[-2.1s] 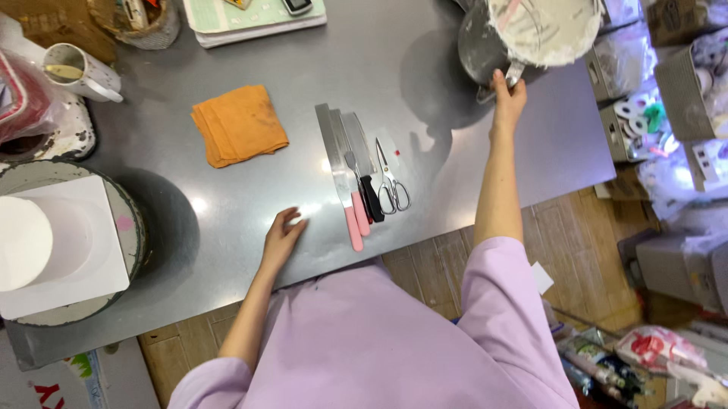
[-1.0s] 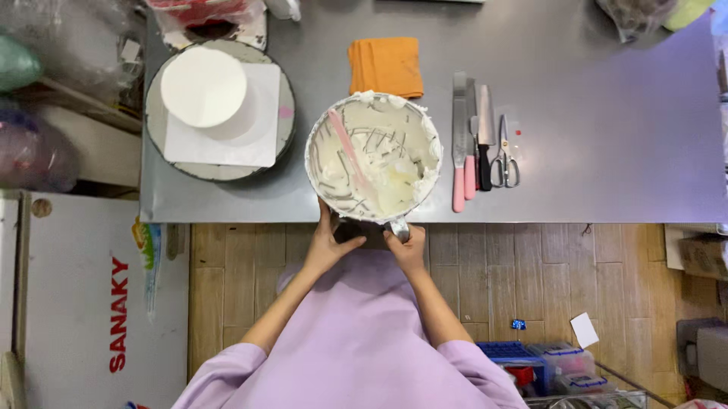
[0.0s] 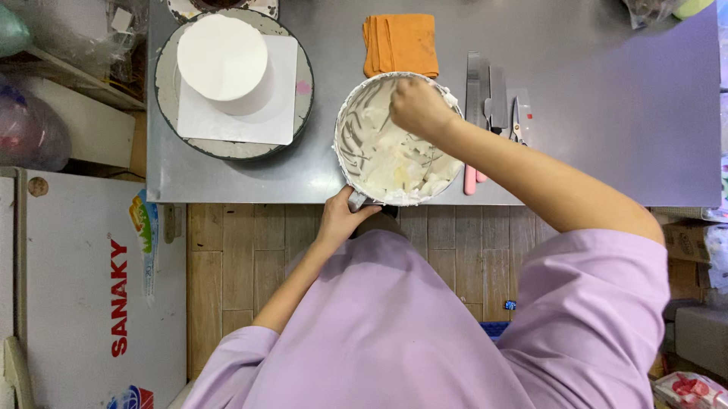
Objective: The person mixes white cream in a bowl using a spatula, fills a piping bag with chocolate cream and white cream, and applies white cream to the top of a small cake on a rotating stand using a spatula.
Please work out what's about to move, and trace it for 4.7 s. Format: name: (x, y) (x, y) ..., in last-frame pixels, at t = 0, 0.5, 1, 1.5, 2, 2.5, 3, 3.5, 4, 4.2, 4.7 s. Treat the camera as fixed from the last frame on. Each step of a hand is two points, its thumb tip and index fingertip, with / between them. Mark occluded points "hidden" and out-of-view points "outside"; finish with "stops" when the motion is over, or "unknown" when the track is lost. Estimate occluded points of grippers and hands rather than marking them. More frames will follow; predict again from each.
steel mixing bowl with handle: (398, 141) (400, 125) (408, 119) (418, 112) (424, 101) (431, 95) (425, 94) (421, 97) (426, 92) (429, 94) (427, 112)
pink silicone spatula: (388, 134) (460, 104) (522, 73) (490, 93) (485, 25) (500, 124) (486, 100) (528, 98) (544, 79) (526, 121) (530, 113)
left hand: (378, 206)/(364, 187) (357, 174)/(352, 154) (359, 160)/(354, 140) (375, 157)/(370, 133) (383, 155)/(379, 133) (417, 157)/(398, 145) (426, 162)/(412, 157) (424, 162)/(407, 156) (429, 161)/(414, 157) (438, 166)/(421, 160) (483, 184)/(480, 159)
right hand: (410, 110)/(410, 107) (506, 126)/(494, 100) (575, 62)/(544, 58) (531, 86)/(531, 95) (539, 2)/outside (528, 120)/(529, 117) (530, 116)/(526, 104) (564, 123)/(561, 116) (577, 114)/(574, 104) (555, 154)/(554, 142) (556, 154)/(552, 139)

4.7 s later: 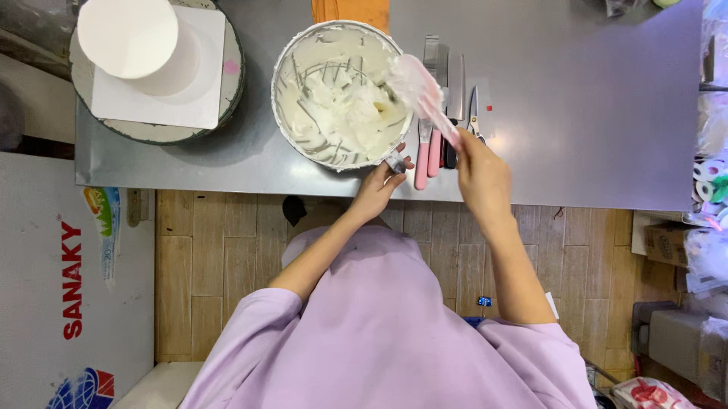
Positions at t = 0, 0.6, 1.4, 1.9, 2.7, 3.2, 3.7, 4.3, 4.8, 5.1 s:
steel mixing bowl with handle: (342, 97) (352, 99) (358, 89) (372, 83) (372, 101) (373, 110) (370, 118) (362, 119) (358, 125) (355, 122)
pink silicone spatula: (429, 100) (371, 125) (404, 116) (422, 111) (412, 88) (356, 114) (344, 118) (357, 134) (368, 150) (376, 161)
left hand: (403, 177)/(403, 149) (438, 145)/(440, 133) (435, 145)/(429, 156) (435, 148)/(427, 159) (338, 173)/(329, 171) (301, 130)/(292, 122) (292, 118)/(288, 109) (289, 105)/(284, 84) (278, 97)/(285, 93) (270, 93)/(279, 91)
right hand: (461, 147)/(459, 131) (419, 175)/(418, 156) (367, 1)/outside (453, 98)/(463, 89) (460, 122)/(448, 102) (370, 100)/(363, 95) (367, 110)/(363, 109) (365, 32)/(362, 31) (320, 125)/(326, 122) (404, 137)/(401, 135)

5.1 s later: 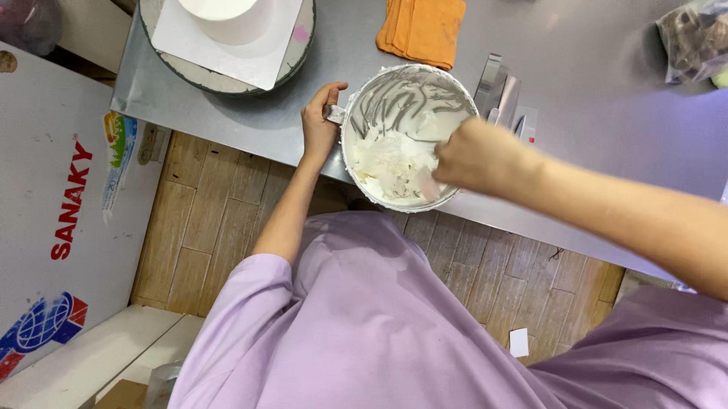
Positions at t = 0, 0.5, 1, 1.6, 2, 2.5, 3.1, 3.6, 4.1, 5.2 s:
steel mixing bowl with handle: (411, 137) (417, 136) (422, 139) (422, 117) (416, 113) (410, 112) (419, 111) (423, 116) (424, 119) (433, 122)
pink silicone spatula: (430, 184) (393, 145) (410, 132) (397, 126) (394, 124) (396, 104) (391, 120) (419, 110) (401, 87) (408, 90)
left hand: (337, 88)/(344, 87) (339, 99)/(344, 97) (341, 101)/(348, 100) (342, 137)/(343, 123) (362, 183)/(344, 151) (371, 170)/(334, 113) (371, 173)/(340, 98) (368, 192)/(347, 138) (383, 186)/(352, 121) (374, 183)/(335, 117)
right hand: (465, 169)/(462, 165) (428, 141)/(424, 142) (450, 143)/(440, 132) (425, 131)/(416, 122) (424, 121)/(417, 116) (439, 114)/(434, 106) (416, 120)/(414, 118) (450, 123)/(448, 114) (430, 110)/(430, 105) (438, 112)/(435, 109)

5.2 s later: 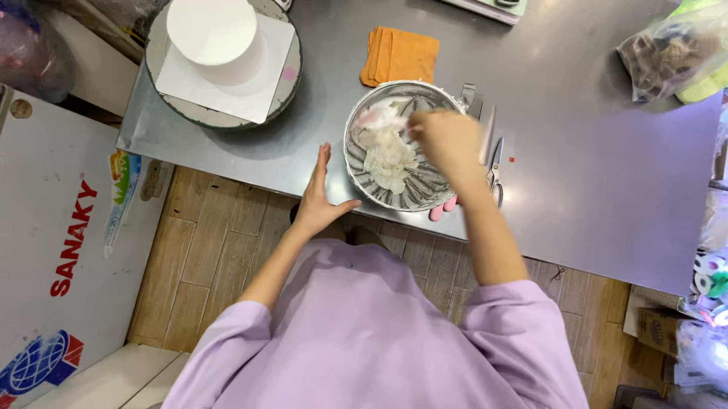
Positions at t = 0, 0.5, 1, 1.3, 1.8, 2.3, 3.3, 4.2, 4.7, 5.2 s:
steel mixing bowl with handle: (408, 145) (421, 140) (425, 137) (434, 141) (432, 150) (434, 148) (424, 155) (425, 145) stops
pink silicone spatula: (384, 118) (391, 141) (397, 124) (410, 150) (436, 146) (443, 142) (457, 105) (495, 175) (486, 154) (503, 110)
left hand: (358, 203)/(319, 144) (390, 239)/(340, 169) (393, 246)/(349, 171) (378, 235)/(342, 170) (384, 238)/(357, 170) (346, 141)/(336, 101) (370, 191)/(365, 173) (384, 191)/(370, 185) (379, 186)/(364, 178) (379, 184)/(365, 178)
right hand: (412, 137)/(410, 133) (414, 147)/(413, 144) (429, 140)/(429, 135) (437, 152)/(432, 146) (466, 154)/(464, 149) (474, 164)/(472, 161) (521, 107)/(504, 102) (550, 215)/(518, 192) (523, 184)/(515, 187) (553, 122)/(557, 112)

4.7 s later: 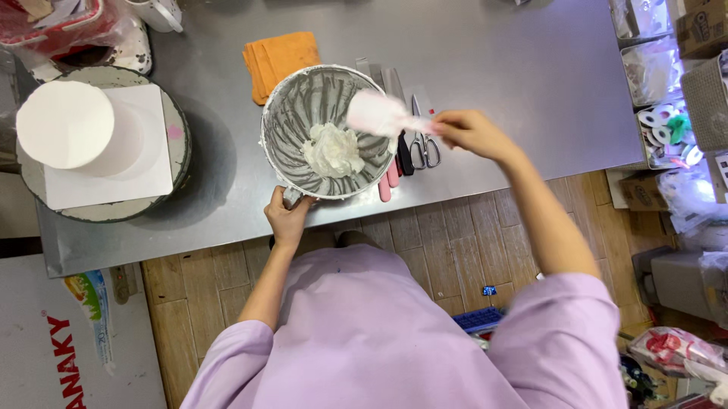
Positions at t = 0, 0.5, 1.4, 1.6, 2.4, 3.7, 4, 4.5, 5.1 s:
steel mixing bowl with handle: (330, 132) (328, 133) (326, 134) (330, 135) (335, 149) (309, 133) (286, 126) (272, 131) (276, 131)
pink silicone spatula: (390, 117) (377, 72) (385, 126) (382, 124) (371, 203) (344, 142) (371, 155) (327, 111) (344, 37)
left hand: (313, 194)/(296, 193) (312, 192)/(296, 193) (321, 197)/(304, 192) (333, 199)/(316, 198) (325, 211)/(324, 219) (314, 198)/(300, 201) (299, 189)/(281, 189) (282, 196)/(269, 193) (274, 193)/(260, 188)
right hand: (435, 129)/(432, 134) (426, 61)/(425, 50) (433, 156)/(422, 140) (425, 123)/(427, 122) (403, 206)/(402, 212) (383, 171)/(380, 159) (428, 182)/(402, 166) (373, 120)/(377, 128) (412, 78)/(389, 54)

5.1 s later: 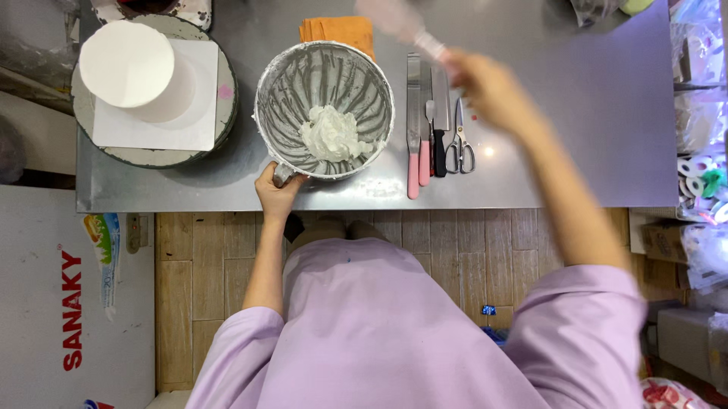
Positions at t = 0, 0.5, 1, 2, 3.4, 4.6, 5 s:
steel mixing bowl with handle: (324, 111) (325, 112) (321, 112) (331, 116) (325, 106) (296, 145) (311, 131)
pink silicone spatula: (412, 32) (405, 75) (364, 58) (406, 143) (365, 115) (311, 149) (311, 149)
left hand: (307, 172)/(294, 164) (306, 175)/(294, 162) (304, 173)/(292, 164) (306, 174)/(295, 163) (314, 174)/(300, 165) (280, 209)/(268, 199) (285, 187)/(275, 178)
right hand: (469, 85)/(452, 57) (440, 103)/(424, 82) (404, 78)/(398, 92) (461, 127)/(448, 121) (401, 146)/(407, 143) (346, 60)/(362, 50) (341, 64)/(349, 53)

